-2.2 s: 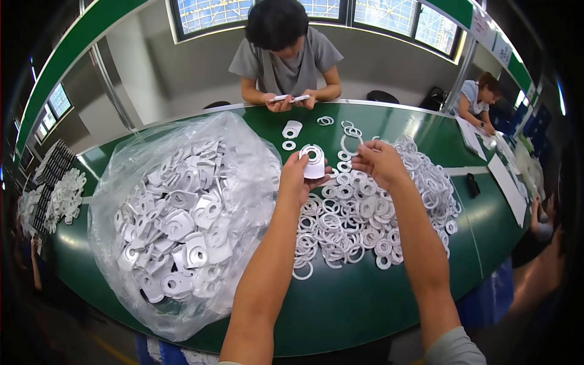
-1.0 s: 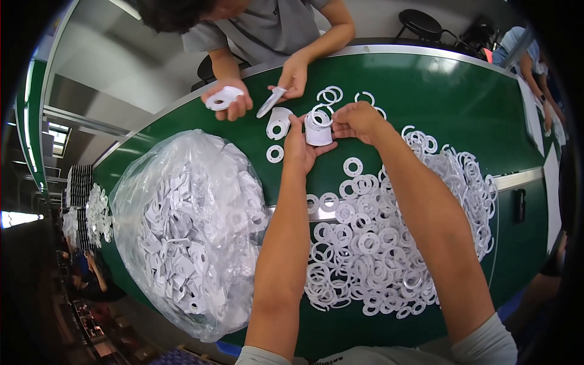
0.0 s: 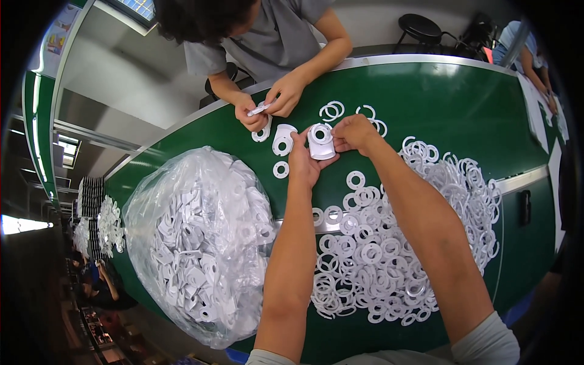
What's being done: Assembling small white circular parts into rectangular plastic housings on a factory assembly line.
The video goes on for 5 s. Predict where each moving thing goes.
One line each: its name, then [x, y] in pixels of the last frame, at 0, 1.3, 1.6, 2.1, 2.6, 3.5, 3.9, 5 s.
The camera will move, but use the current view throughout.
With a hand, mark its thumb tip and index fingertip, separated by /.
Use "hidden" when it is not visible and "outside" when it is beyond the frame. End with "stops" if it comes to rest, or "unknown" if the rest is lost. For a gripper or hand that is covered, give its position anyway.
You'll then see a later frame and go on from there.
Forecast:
white plastic housing: [321, 143] [321, 144] [321, 144] [322, 145] [323, 147] [264, 170] [261, 165] [267, 159]
white split ring: [321, 133] [321, 134] [321, 134] [321, 136] [322, 138] [266, 170] [261, 161] [268, 157]
left hand: [292, 132]/[317, 127] [304, 133]/[317, 127] [305, 134]/[318, 127] [311, 136]/[318, 128] [313, 138]/[318, 126] [251, 167]/[250, 156] [249, 158]/[256, 151] [260, 151]/[262, 144]
right hand: [332, 131]/[334, 133] [331, 131]/[333, 136] [331, 131]/[332, 135] [328, 136]/[332, 133] [322, 150]/[332, 134] [265, 168]/[264, 166] [266, 160]/[267, 163] [274, 155]/[278, 157]

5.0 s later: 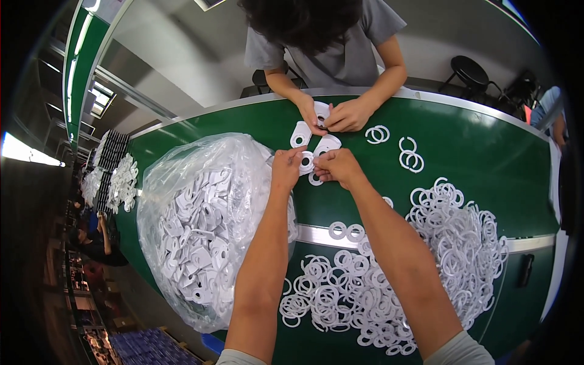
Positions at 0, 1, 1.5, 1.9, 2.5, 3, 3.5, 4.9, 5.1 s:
white plastic housing: [306, 162] [304, 156] [301, 156] [309, 155] [316, 169] [312, 156] [320, 218] hidden hidden
white split ring: [307, 162] [312, 155] [309, 154] [316, 155] [317, 164] [313, 149] [321, 207] hidden hidden
left hand: [300, 154]/[304, 147] [313, 166]/[292, 141] [311, 164]/[290, 145] [313, 163]/[290, 143] [310, 156]/[312, 156] [302, 151]/[307, 146] [309, 215]/[310, 200] [199, 325]/[196, 322] [208, 285]/[198, 275]
right hand: [314, 161]/[316, 163] [318, 161]/[318, 159] [318, 160]/[317, 157] [323, 161]/[324, 156] [321, 159]/[324, 155] [343, 132]/[329, 143] [335, 213]/[331, 210] [355, 341]/[353, 333] [380, 330]/[377, 323]

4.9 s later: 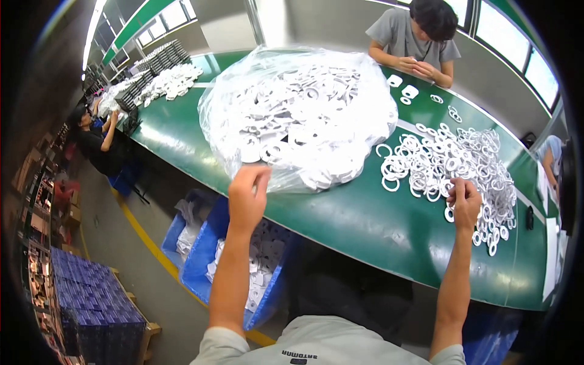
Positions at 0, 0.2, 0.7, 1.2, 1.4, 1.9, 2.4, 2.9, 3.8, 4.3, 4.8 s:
white plastic housing: hidden hidden hidden [265, 120] [340, 130] [424, 175] [426, 196] [411, 170] [421, 187] [425, 192] [425, 195]
white plastic washer: hidden hidden [456, 200] [453, 201] [449, 193] [451, 201] [438, 187] [417, 161] [428, 178] [434, 185] [433, 186]
white split ring: hidden hidden hidden hidden hidden hidden hidden [431, 200] [443, 190] [435, 187] [432, 188]
left hand: [264, 177]/[263, 172] [276, 156]/[272, 140] [264, 142]/[265, 138] [268, 127]/[269, 108] [347, 133]/[337, 116] [422, 178]/[420, 163] [427, 192]/[430, 185] [411, 159]/[413, 160] [424, 178]/[425, 178] [422, 175]/[426, 182] [425, 181]/[428, 187]
right hand: [458, 180]/[450, 184] [465, 188]/[458, 190] [474, 187]/[468, 190] [444, 206]/[449, 203] [442, 195]/[445, 194] [445, 207]/[450, 206] [435, 198]/[437, 192] [429, 207]/[433, 204] [452, 189]/[449, 185] [445, 191]/[442, 194] [439, 193]/[437, 199]

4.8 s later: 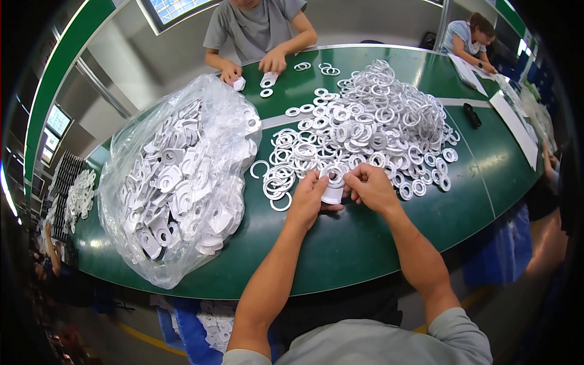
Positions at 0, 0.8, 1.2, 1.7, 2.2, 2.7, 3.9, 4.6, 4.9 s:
white plastic housing: [332, 187] [334, 182] [330, 188] [324, 192] [325, 197] [324, 181] [332, 193] [330, 184] [305, 167]
white plastic washer: [333, 176] [335, 180] [332, 182] [329, 185] [331, 192] [333, 178] [343, 192] [338, 181] [304, 159]
white split ring: [335, 175] [336, 180] [333, 181] [331, 183] [332, 191] [334, 178] [343, 192] [339, 181] [304, 158]
left hand: [323, 174]/[332, 175] [329, 184]/[331, 172] [329, 191]/[332, 170] [322, 191]/[322, 170] [320, 192]/[326, 178] [333, 190]/[321, 164] [335, 187]/[337, 180] [338, 187]/[334, 165] [305, 167]/[311, 156]
right hand: [346, 176]/[348, 182] [333, 191]/[349, 186] [338, 195]/[344, 186] [347, 189]/[344, 192] [341, 192]/[341, 194] [343, 186]/[343, 183] [344, 178]/[349, 183] [348, 174]/[347, 180] [366, 157]/[353, 167]

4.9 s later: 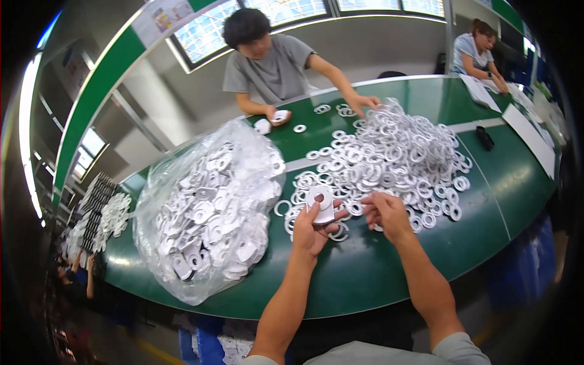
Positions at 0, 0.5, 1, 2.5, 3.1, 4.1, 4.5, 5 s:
white plastic housing: [320, 205] [313, 204] [309, 206] [278, 226] [298, 223] hidden hidden [222, 198]
white plastic washer: [319, 198] [312, 196] [308, 198] [276, 218] [299, 215] hidden hidden hidden
white split ring: [319, 197] [312, 196] [308, 197] [276, 217] [299, 214] hidden hidden hidden
left hand: [320, 205]/[327, 195] [290, 199]/[316, 191] [284, 201]/[311, 195] [256, 224]/[274, 213] [282, 218]/[298, 208] [193, 254]/[192, 250] [201, 219]/[202, 203] [223, 212]/[219, 198]
right hand: [375, 194]/[364, 204] [341, 215]/[326, 194] [326, 211]/[309, 195] [328, 225]/[308, 217] [325, 216]/[308, 212] [367, 217]/[355, 216] [385, 202]/[375, 200] [383, 225]/[384, 219]

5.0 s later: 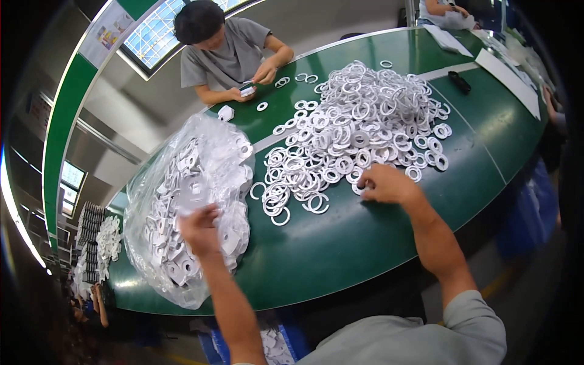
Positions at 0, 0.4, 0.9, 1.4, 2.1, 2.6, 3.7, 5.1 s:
white plastic housing: [193, 197] [315, 191] [324, 202] [276, 194] [303, 199] [303, 196] [319, 200] [313, 205]
white plastic washer: [360, 186] [353, 183] [323, 193] [270, 188] [300, 191] [299, 187] [315, 191] [313, 199]
white split ring: hidden hidden hidden [313, 203] [324, 206] [333, 172] [320, 188] [317, 197]
left hand: [196, 211]/[190, 197] [315, 201]/[308, 191] [322, 199]/[319, 189] [266, 190]/[269, 185] [296, 193]/[300, 188] [299, 192]/[299, 184] [302, 189]/[317, 185] [297, 190]/[312, 186]
right hand: [365, 190]/[364, 183] [360, 184]/[364, 182] [338, 190]/[342, 180] [320, 213]/[320, 204] [324, 195]/[326, 196] [341, 173]/[342, 167] [329, 187]/[335, 191] [330, 193]/[331, 199]

